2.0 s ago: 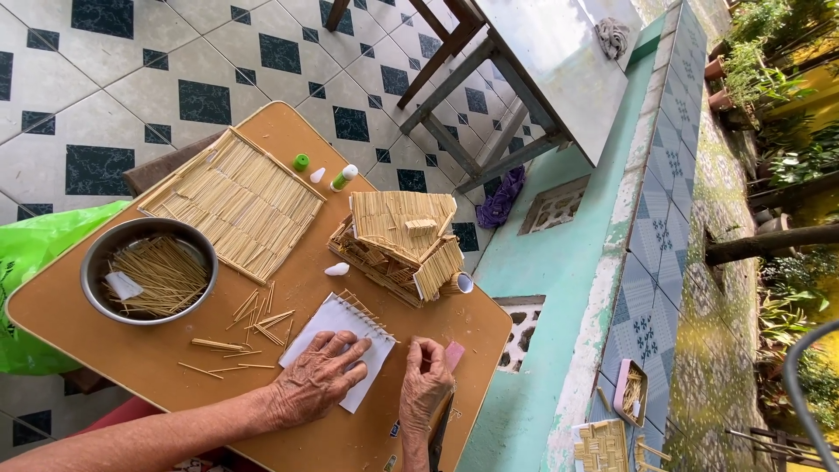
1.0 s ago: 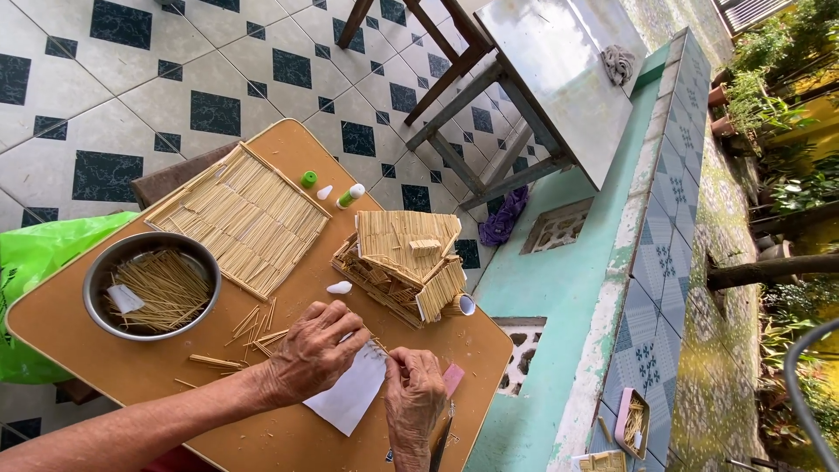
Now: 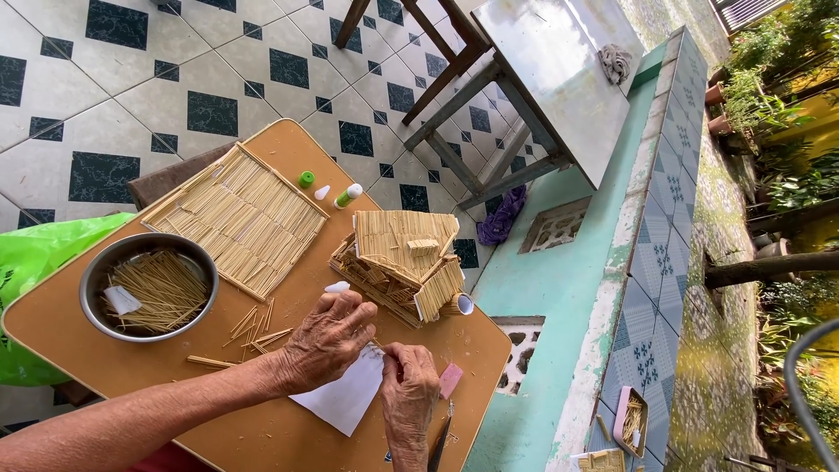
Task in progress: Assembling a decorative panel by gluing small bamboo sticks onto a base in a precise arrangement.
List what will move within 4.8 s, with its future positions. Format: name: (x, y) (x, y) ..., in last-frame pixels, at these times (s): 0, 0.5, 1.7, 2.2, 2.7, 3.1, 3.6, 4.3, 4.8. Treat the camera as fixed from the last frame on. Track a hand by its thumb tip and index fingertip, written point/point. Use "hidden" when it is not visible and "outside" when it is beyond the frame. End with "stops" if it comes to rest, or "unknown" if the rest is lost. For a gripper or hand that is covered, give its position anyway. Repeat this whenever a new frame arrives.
small thin bamboo stick: (379, 346) (380, 347) (381, 347) (382, 347) (390, 358) (365, 384) (363, 391) (386, 350) (384, 350)
left hand: (350, 334)/(365, 329) (354, 334)/(367, 330) (358, 338)/(367, 334) (364, 339)/(371, 339) (351, 378)/(371, 369) (367, 373)/(368, 377) (364, 371)/(360, 383) (357, 377)/(358, 383) (357, 378)/(359, 384)
right hand: (388, 355)/(387, 348) (388, 356)/(388, 348) (389, 358)/(388, 353) (390, 358)/(387, 354) (395, 366)/(395, 360) (370, 390)/(369, 386) (374, 388)/(369, 395) (394, 351)/(392, 349) (392, 353)/(389, 350)

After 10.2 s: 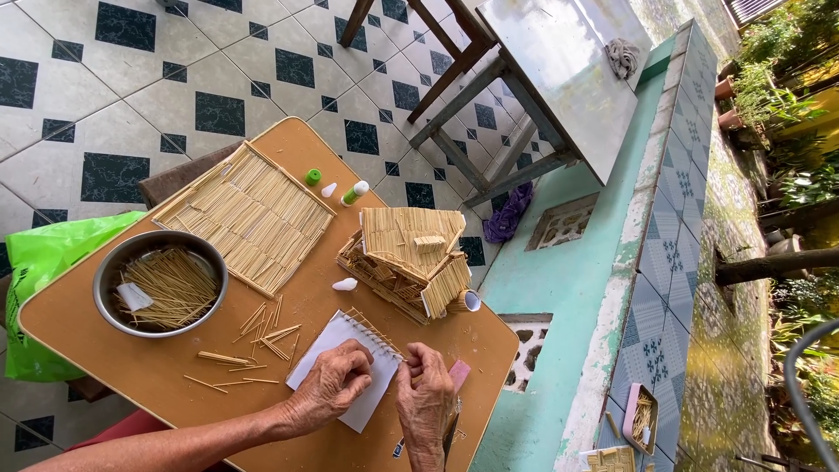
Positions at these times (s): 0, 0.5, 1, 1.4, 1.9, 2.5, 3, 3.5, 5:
small thin bamboo stick: (402, 357) (396, 369) (389, 382) (384, 392) hidden hidden (402, 359) stops
left hand: (363, 377)/(362, 382) (366, 380)/(368, 384) (362, 380)/(371, 381) (355, 383)/(361, 380) (362, 370)/(358, 363) (371, 377)/(367, 382) stops
right hand: (406, 364)/(410, 346) (359, 392)/(365, 391) (366, 389)/(369, 387) (390, 394)/(393, 388) (372, 396)/(378, 391) (421, 383)/(419, 377) (403, 366)/(408, 356) (402, 361)/(405, 354) (402, 359)/(403, 352)

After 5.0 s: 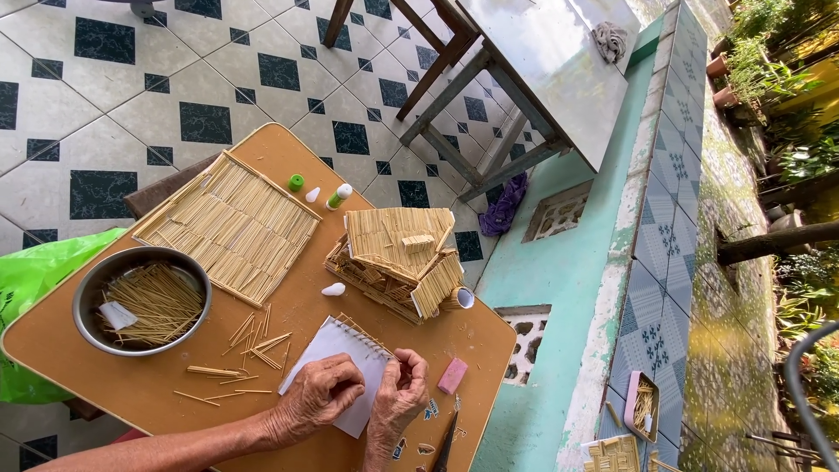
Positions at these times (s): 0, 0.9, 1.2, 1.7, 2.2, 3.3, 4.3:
small thin bamboo stick: (392, 357) (393, 359) (394, 359) (395, 366) (367, 393) (380, 381) (382, 375)
left hand: (362, 386)/(358, 388) (361, 386)/(358, 389) (361, 385)/(357, 388) (361, 384)/(358, 388) (371, 382)/(371, 385) (365, 388)/(377, 349) (364, 384)/(381, 348)
right hand: (396, 361)/(397, 355) (394, 364)/(397, 358) (393, 367)/(397, 359) (397, 374)/(408, 366) (364, 395)/(370, 397) (381, 387)/(382, 385) (381, 381)/(385, 380)

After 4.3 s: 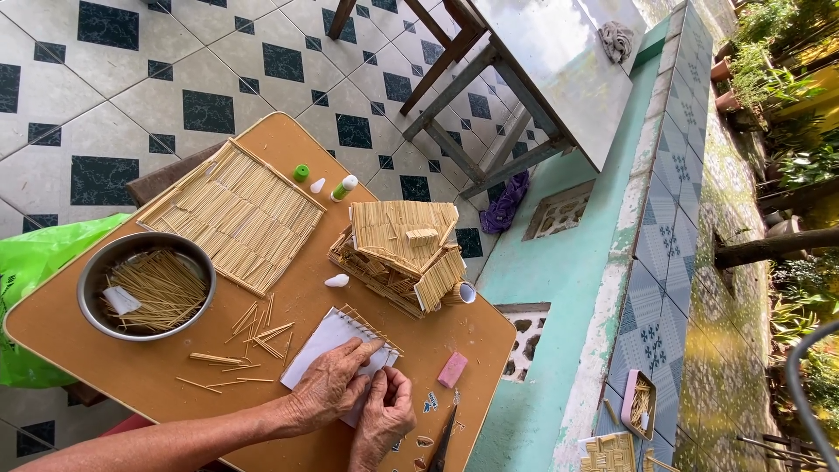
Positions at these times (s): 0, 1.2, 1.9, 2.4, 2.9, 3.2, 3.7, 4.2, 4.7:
small thin bamboo stick: (383, 367) (384, 375) (405, 356) (398, 351) (394, 348) stops
right hand: (382, 373)/(385, 371) (384, 381)/(384, 378) (414, 363)/(413, 358) (412, 357)/(408, 352) (410, 357)/(403, 347) (407, 356)/(404, 345) (407, 357)/(400, 340) (412, 360)/(399, 341) (407, 367)/(399, 350)

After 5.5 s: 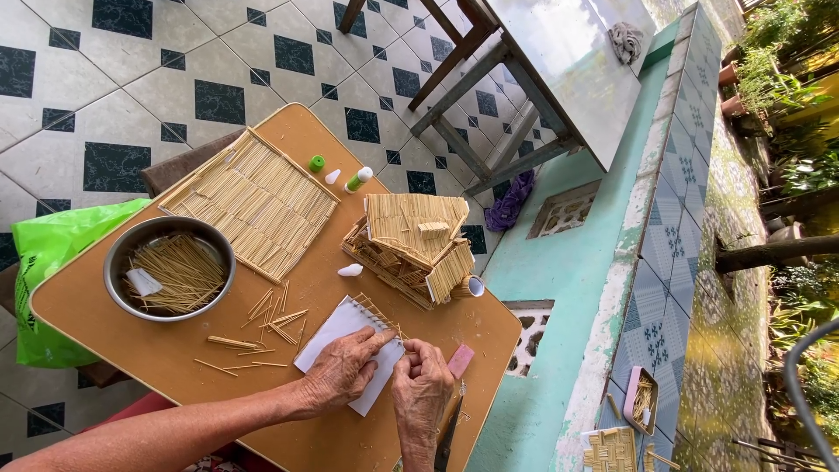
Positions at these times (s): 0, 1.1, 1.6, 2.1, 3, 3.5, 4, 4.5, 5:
right hand: (410, 360)/(406, 346) (411, 353)/(406, 345) (413, 349)/(409, 338) (415, 346)/(410, 338) (417, 341)/(409, 336) (421, 353)/(412, 336) (420, 349)/(412, 341) (426, 337)/(425, 332) (411, 333)/(404, 331)

